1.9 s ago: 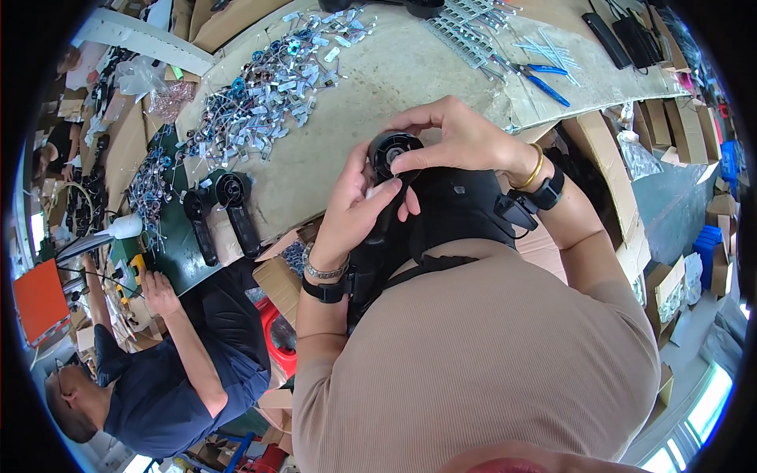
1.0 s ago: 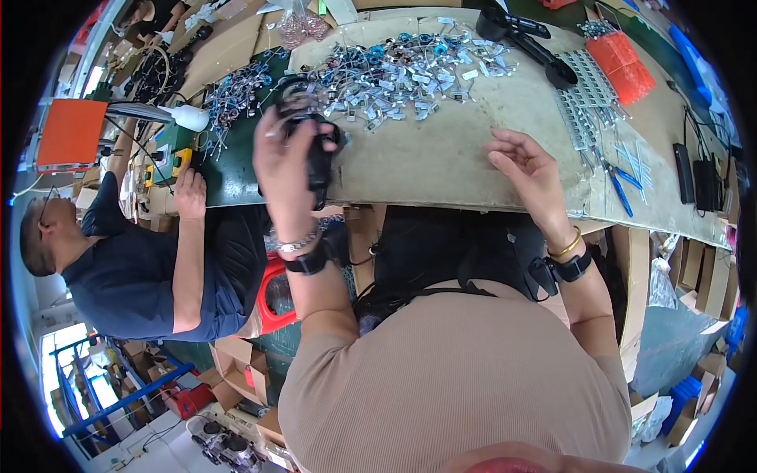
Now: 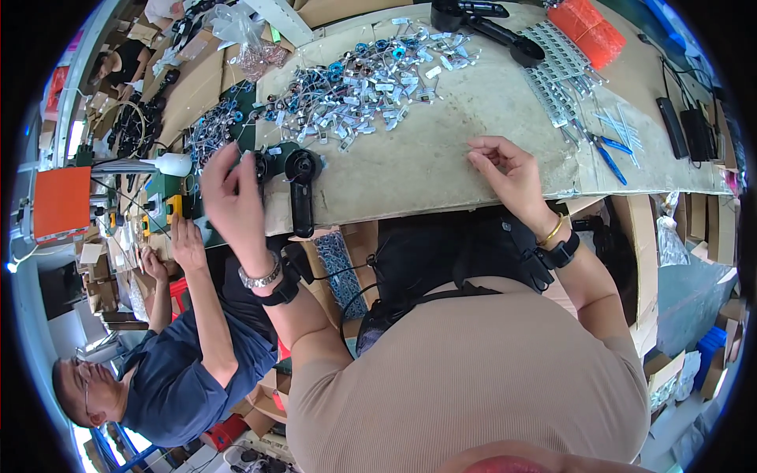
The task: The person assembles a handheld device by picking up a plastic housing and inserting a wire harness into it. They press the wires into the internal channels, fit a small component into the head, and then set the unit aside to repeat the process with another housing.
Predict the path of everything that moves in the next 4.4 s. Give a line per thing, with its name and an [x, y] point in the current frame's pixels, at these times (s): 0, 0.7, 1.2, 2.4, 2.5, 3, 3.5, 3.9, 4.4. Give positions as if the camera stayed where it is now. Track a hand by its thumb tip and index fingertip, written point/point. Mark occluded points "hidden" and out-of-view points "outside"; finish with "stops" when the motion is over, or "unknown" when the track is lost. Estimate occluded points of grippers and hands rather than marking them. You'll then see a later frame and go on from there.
black plastic fan housing: [205, 220] [106, 307] [106, 307] [106, 307] [106, 307] [106, 307] hidden hidden hidden
small round motor with wire: hidden hidden [359, 107] [452, 177] [455, 171] [429, 160] [302, 171] stops
left hand: [250, 158]/[232, 148] [343, 74]/[340, 69] [385, 99]/[384, 94] [417, 192]/[415, 185] [410, 190]/[408, 182] [294, 185]/[277, 176] [316, 183]/[292, 172] [323, 185]/[299, 177] [326, 186]/[300, 179]
right hand: [475, 158]/[470, 142] [475, 162]/[470, 156] [475, 158]/[468, 148] [457, 190]/[451, 177] [461, 181]/[455, 167] [440, 168]/[429, 152] [314, 164]/[299, 160] stops

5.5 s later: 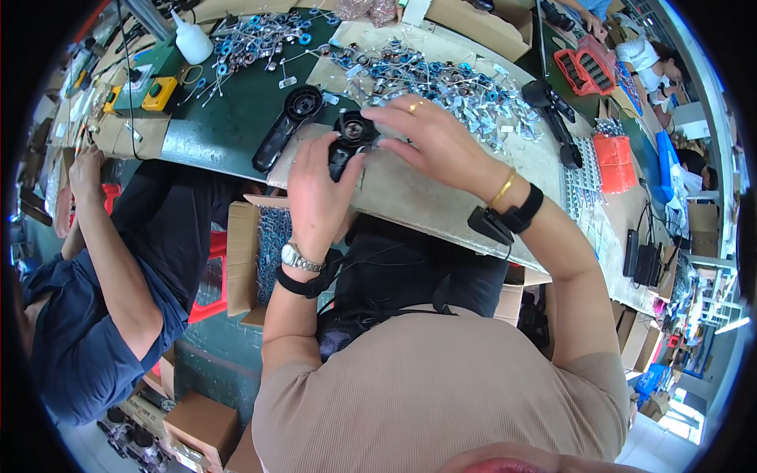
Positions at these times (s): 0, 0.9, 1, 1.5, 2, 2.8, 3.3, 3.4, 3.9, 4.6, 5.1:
black plastic fan housing: [345, 144] [307, 148] [314, 142] [332, 143] stops
black plastic fan housing: [563, 138] [563, 138] [563, 138] [566, 136] [555, 136] [524, 166] [473, 111] [466, 97] [470, 98] [483, 106] [466, 92]
small round motor with wire: [354, 129] [318, 122] [325, 118] [331, 118] [339, 119] stops
left hand: [359, 157]/[336, 135] [290, 127]/[274, 105] [299, 123]/[284, 99] [403, 143]/[400, 122] [481, 186]/[485, 172] [529, 109]/[537, 147] [499, 95]/[502, 105] [487, 82]/[493, 97] [502, 99]/[497, 99] [515, 125]/[500, 106] [505, 104]/[492, 94]
right hand: [392, 144]/[377, 124] [503, 201]/[503, 189] [509, 202]/[510, 191] [564, 161]/[567, 156] [562, 167]/[568, 164] [566, 198]/[572, 184] [558, 124]/[556, 112] [560, 122]/[555, 115] [515, 125]/[514, 117] [524, 125]/[526, 118] [523, 124]/[524, 116]

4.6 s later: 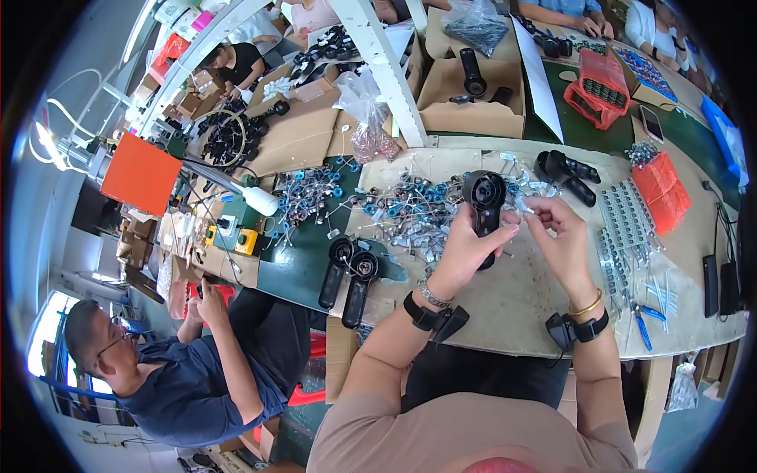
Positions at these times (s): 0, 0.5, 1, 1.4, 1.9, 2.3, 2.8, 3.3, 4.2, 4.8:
black plastic fan housing: [485, 215] [465, 210] [476, 212] [476, 212] [504, 229] [537, 274] [538, 218] [511, 233] [490, 212] [493, 214]
thin wire harness with white tab: [520, 208] [514, 213] [521, 217] [517, 215] [521, 223] [538, 208] [569, 188] [525, 228] [529, 214] [523, 218]
left hand: [512, 226]/[498, 211] [495, 211]/[484, 203] [502, 219]/[492, 211] [500, 213]/[492, 208] [514, 247]/[507, 235] [532, 269]/[537, 263] [507, 221]/[526, 218] [501, 224]/[513, 210] [489, 210]/[489, 189] [496, 218]/[489, 194]
right hand: [529, 218]/[529, 209] [527, 218]/[527, 208] [534, 219]/[533, 208] [530, 220]/[530, 209] [529, 220]/[527, 210] [540, 211]/[539, 200] [569, 190]/[569, 182] [528, 231]/[532, 216] [543, 219]/[549, 211] [537, 221]/[541, 214]

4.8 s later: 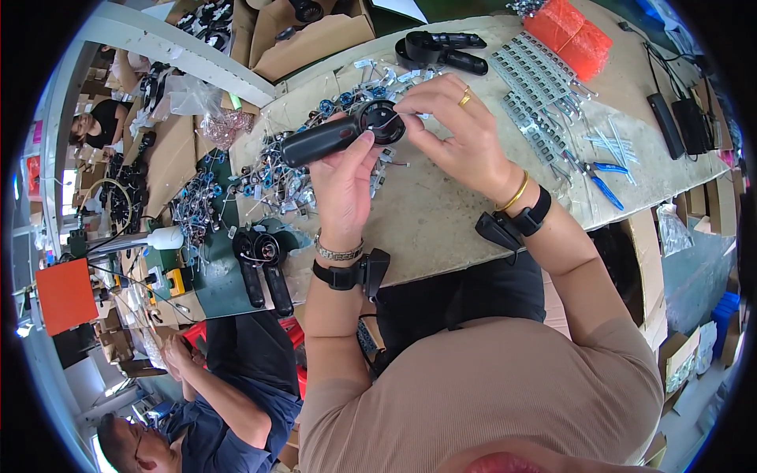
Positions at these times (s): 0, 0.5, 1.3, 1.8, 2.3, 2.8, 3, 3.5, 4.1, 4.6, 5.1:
black plastic fan housing: [343, 135] [337, 134] [323, 133] [311, 135] [340, 127] [335, 121] [337, 126] [341, 128] [341, 132] [338, 132] [345, 121]
thin wire harness with white tab: [388, 121] [384, 129] hidden hidden [382, 115] [379, 112] [382, 121] [383, 127] [378, 137] hidden hidden
left hand: [362, 134]/[346, 113] [363, 136]/[344, 123] [348, 132]/[329, 122] [333, 129]/[312, 121] [361, 136]/[334, 117] [350, 129]/[336, 110] [355, 131]/[342, 111] [363, 135]/[345, 113] [366, 137]/[344, 122] [365, 138]/[344, 123] [377, 140]/[350, 114]
right hand: [410, 115]/[406, 106] [405, 128]/[399, 119] [396, 147]/[397, 133] [390, 197]/[384, 184] [403, 123]/[398, 112] [402, 122]/[400, 111] [403, 127]/[399, 118] [408, 136]/[398, 125] [405, 144]/[391, 132] [401, 144]/[386, 135] [404, 136]/[391, 125]

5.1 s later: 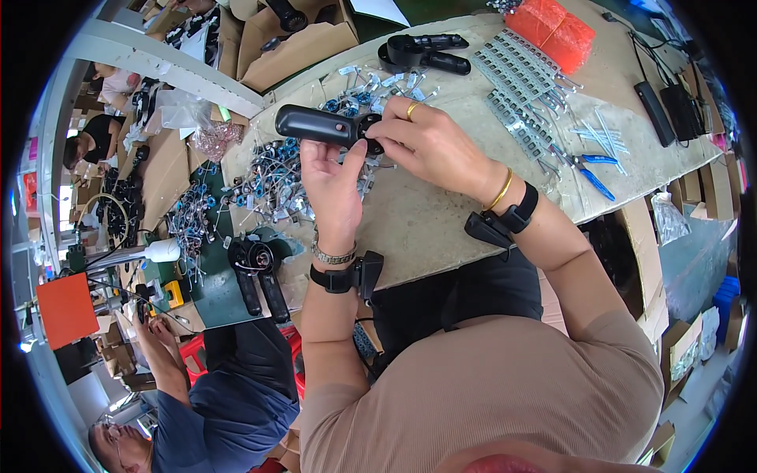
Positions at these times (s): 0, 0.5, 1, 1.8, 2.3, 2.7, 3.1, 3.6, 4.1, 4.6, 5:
black plastic fan housing: [331, 128] [336, 130] [335, 128] [327, 137] [327, 137] [328, 132] [338, 150] [361, 184] [338, 160] [326, 157] [340, 152]
left hand: [364, 144]/[336, 121] [365, 143]/[338, 124] [366, 143]/[338, 123] [349, 138]/[327, 127] [347, 138]/[329, 128] [344, 139]/[327, 125] [323, 136]/[318, 117] [355, 144]/[386, 154] [328, 131]/[343, 129] [310, 131]/[321, 128] [325, 127]/[330, 122]
right hand: [390, 139]/[376, 129] [395, 138]/[375, 132] [391, 135]/[373, 125] [386, 131]/[375, 122] [382, 138]/[374, 125] [384, 136]/[378, 117] [399, 142]/[379, 127] [399, 144]/[374, 142] [425, 94]/[423, 86] [395, 113]/[394, 106] [372, 97]/[375, 89]

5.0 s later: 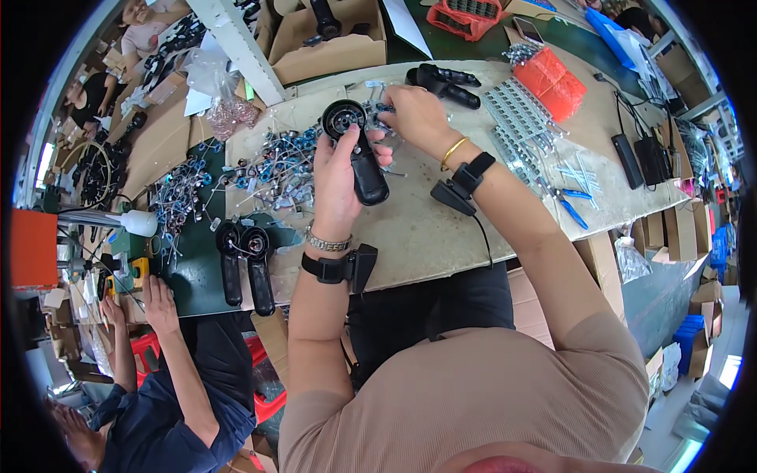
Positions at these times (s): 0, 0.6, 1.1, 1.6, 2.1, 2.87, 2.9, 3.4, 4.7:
black plastic fan housing: [358, 153] [364, 157] [383, 166] [387, 172] [389, 174] [387, 173] [387, 172] [389, 170] [357, 152]
small round motor with wire: [383, 110] [424, 99] [397, 131] [393, 137] [396, 140] [395, 137] [394, 136] [390, 137] [349, 119]
left hand: [352, 125]/[355, 124] [362, 130]/[360, 126] [387, 146]/[383, 127] [391, 156]/[392, 132] [392, 160]/[398, 138] [389, 138]/[397, 142] [387, 136]/[396, 140] [387, 131]/[394, 133] [349, 117]/[357, 115]
right hand: [388, 113]/[391, 107] [431, 108]/[427, 92] [409, 137]/[402, 119] [407, 148]/[398, 127] [408, 148]/[401, 132] [403, 147]/[395, 129] [405, 144]/[398, 126] [400, 136]/[400, 118] [422, 109]/[416, 103]

